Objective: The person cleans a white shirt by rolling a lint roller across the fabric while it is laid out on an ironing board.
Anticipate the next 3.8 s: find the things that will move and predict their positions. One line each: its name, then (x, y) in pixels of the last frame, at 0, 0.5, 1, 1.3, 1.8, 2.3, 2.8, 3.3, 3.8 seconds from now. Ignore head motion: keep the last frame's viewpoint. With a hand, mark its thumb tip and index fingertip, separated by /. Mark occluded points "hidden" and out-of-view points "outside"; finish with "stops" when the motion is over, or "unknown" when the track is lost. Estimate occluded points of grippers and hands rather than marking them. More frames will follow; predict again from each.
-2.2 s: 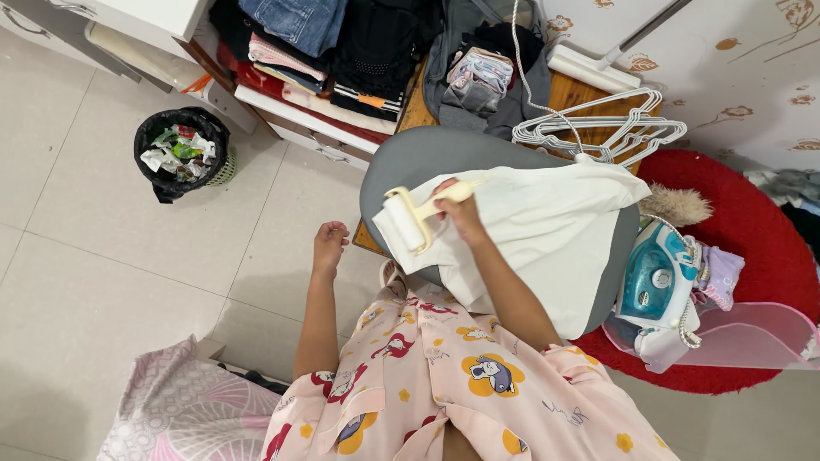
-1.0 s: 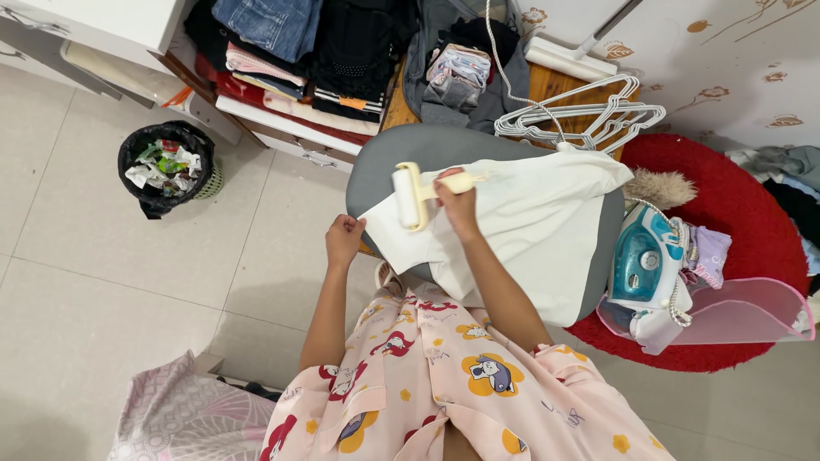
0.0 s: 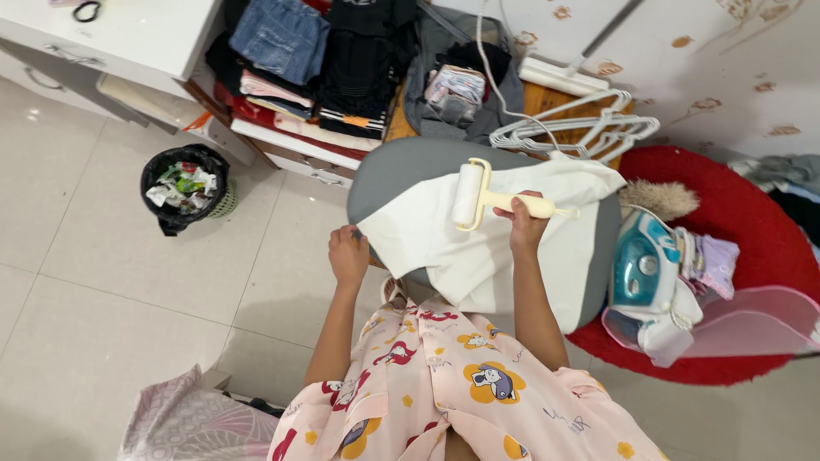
cream lint roller: (491, 199) (600, 277) (625, 323) (612, 333) (596, 333) (528, 302) (445, 284) (326, 333) (410, 309)
white shirt: (493, 233) (508, 234) (538, 252) (541, 254) (541, 247) (519, 275) outside (220, 436) (305, 389)
left hand: (365, 237)/(355, 228) (445, 275)/(443, 250) (424, 275)/(437, 258) (427, 264)/(433, 253) (418, 257)/(427, 248) (344, 256)/(339, 259) (188, 340)/(188, 340) (300, 344)/(286, 343) (267, 362)/(254, 367)
right hand: (517, 197)/(517, 196) (631, 293)/(631, 289) (653, 338)/(649, 335) (641, 346)/(637, 342) (624, 350)/(617, 343) (558, 313)/(552, 307) (470, 287)/(463, 277) (310, 345)/(313, 331) (383, 302)/(387, 290)

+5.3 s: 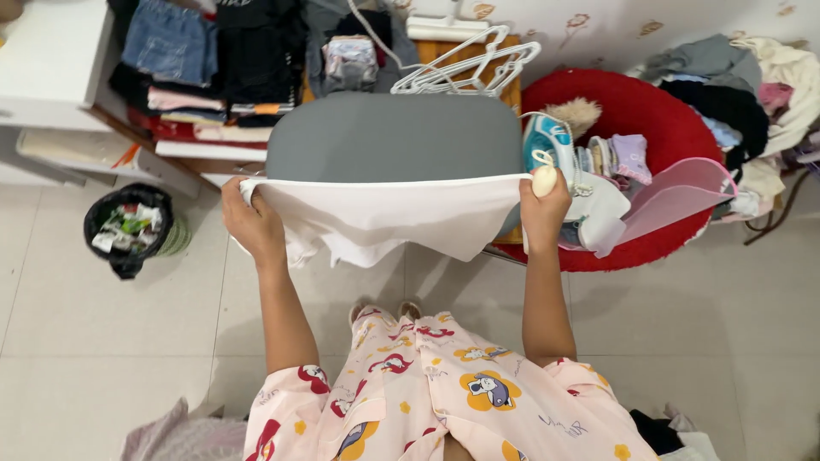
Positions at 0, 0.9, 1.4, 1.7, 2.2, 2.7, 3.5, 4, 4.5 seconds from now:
cream lint roller: (545, 183) (528, 159) (535, 144) (475, 121) (386, 151) (385, 150) (434, 156) (470, 152) (548, 140)
white shirt: (384, 215) (406, 214) (404, 214) (387, 208) (381, 221) (380, 222) (375, 210) stops
left hand: (252, 190)/(246, 179) (348, 128)/(339, 121) (339, 118)/(336, 100) (288, 148)/(265, 141) (278, 171)/(272, 179) (264, 150)/(255, 155) (341, 155)/(332, 140) (394, 161)/(390, 143) (406, 159)/(398, 138)
right hand: (527, 181)/(536, 175) (505, 140)/(514, 131) (507, 132)/(516, 115) (472, 111)/(486, 102) (392, 145)/(393, 144) (393, 143)/(394, 143) (450, 152)/(450, 151) (481, 147)/(484, 146) (548, 135)/(552, 132)

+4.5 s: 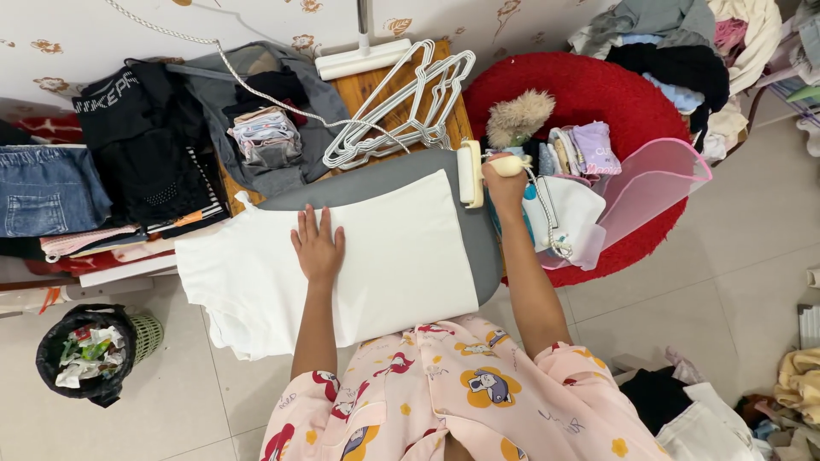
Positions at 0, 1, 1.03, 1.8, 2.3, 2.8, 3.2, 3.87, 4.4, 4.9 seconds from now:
cream lint roller: (486, 170) (390, 188) (404, 183) (367, 265) (379, 258) (337, 280) (328, 284) (366, 268) (423, 244) (385, 255)
left hand: (341, 229)/(325, 208) (350, 250)/(319, 211) (350, 250)/(319, 210) (304, 290)/(278, 278) (275, 306)/(245, 299) (268, 307)/(246, 297) (266, 316)/(253, 298) (268, 311)/(253, 292) (298, 295)/(277, 280) (323, 297)/(281, 284)
right hand: (484, 165)/(488, 160) (388, 181)/(391, 176) (401, 177)/(405, 172) (374, 257)/(375, 253) (389, 248)/(390, 249) (341, 272)/(344, 270) (333, 275)/(336, 272) (375, 261)/(378, 258) (429, 241)/(432, 235) (397, 244)/(397, 242)

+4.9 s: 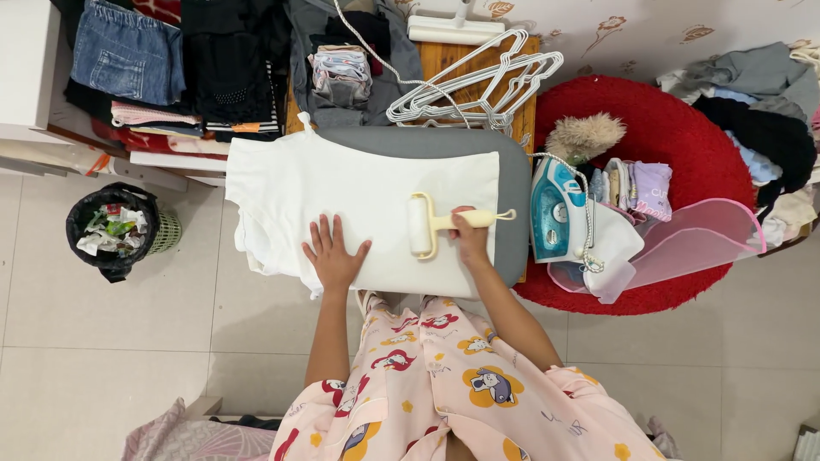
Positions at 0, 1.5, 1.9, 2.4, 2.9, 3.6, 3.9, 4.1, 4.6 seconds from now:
cream lint roller: (439, 223) (538, 213) (519, 193) (447, 200) (372, 209) (334, 217) (279, 219) (286, 215) (348, 163)
white shirt: (365, 218) (365, 218) (365, 218) (365, 218) (379, 226) (364, 229) (364, 225) (367, 225) (377, 231)
left hand: (369, 243)/(335, 217) (406, 239)/(392, 211) (435, 232)/(420, 203) (318, 236)/(320, 227) (256, 224)/(253, 222) (218, 210)/(218, 212) (211, 207)/(210, 207) (213, 204)/(213, 204) (248, 198)/(255, 198)
right hand: (455, 216)/(455, 214) (549, 208)/(552, 206) (527, 184)/(528, 182) (470, 194)/(465, 188) (388, 205)/(385, 199) (352, 215)/(351, 208) (295, 218)/(294, 211) (309, 211)/(307, 206) (369, 161)/(368, 159)

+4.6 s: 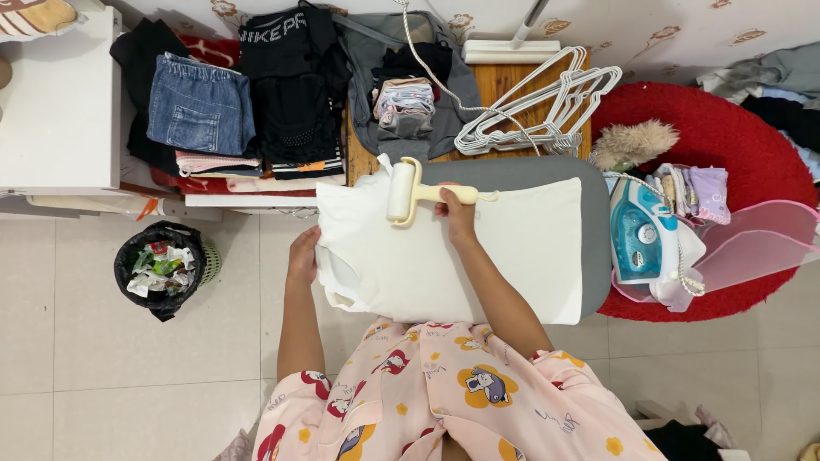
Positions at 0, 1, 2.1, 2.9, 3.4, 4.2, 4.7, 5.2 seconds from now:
cream lint roller: (422, 192) (383, 210) (390, 230) (448, 157) (445, 166) (449, 175) (386, 198) (394, 202)
white shirt: (438, 252) (450, 255) (467, 249) (460, 248) (462, 253) (466, 248) (470, 246) (476, 245)
left hand: (315, 230)/(319, 228) (321, 252)/(316, 241) (380, 270)/(381, 276) (375, 267)/(358, 256) (371, 252)/(362, 238) (386, 262)/(375, 260) (385, 260)/(376, 259) (388, 261)/(382, 253)
right hand: (444, 190)/(441, 187) (397, 200)/(395, 200) (399, 221)/(399, 217) (458, 176)/(463, 162) (429, 195)/(427, 186) (459, 162)/(457, 165) (389, 191)/(390, 191) (404, 194)/(402, 191)

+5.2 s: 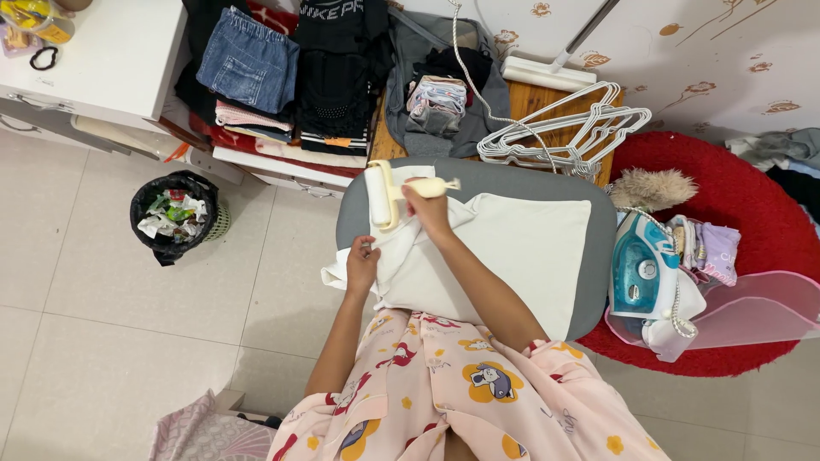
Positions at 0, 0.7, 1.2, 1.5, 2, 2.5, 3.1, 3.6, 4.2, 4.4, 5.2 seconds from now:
cream lint roller: (397, 192) (600, 243) (590, 251) (618, 229) (648, 179) (617, 195) (459, 219) (377, 200) (575, 235) (566, 229) (435, 201)
white shirt: (468, 259) (476, 263) (481, 256) (492, 250) (503, 215) (487, 225) (450, 242) (446, 233) (463, 236) stops
left hand: (379, 250)/(376, 242) (373, 220)/(363, 207) (373, 220)/(365, 214) (364, 174)/(360, 173) (372, 132)/(370, 126) (353, 188)/(337, 169) (317, 217)/(320, 219) (306, 217)/(306, 220) (390, 230)/(381, 210) (400, 237)/(385, 215) (374, 245)/(356, 226)
right hand: (408, 186)/(407, 185) (575, 258)/(576, 245) (562, 261)/(565, 250) (584, 242)/(588, 227) (610, 190)/(612, 180) (584, 207)/(602, 196) (469, 216)/(469, 214) (383, 198)/(385, 194) (594, 235)/(593, 233) (579, 226)/(579, 225) (437, 197)/(439, 194)

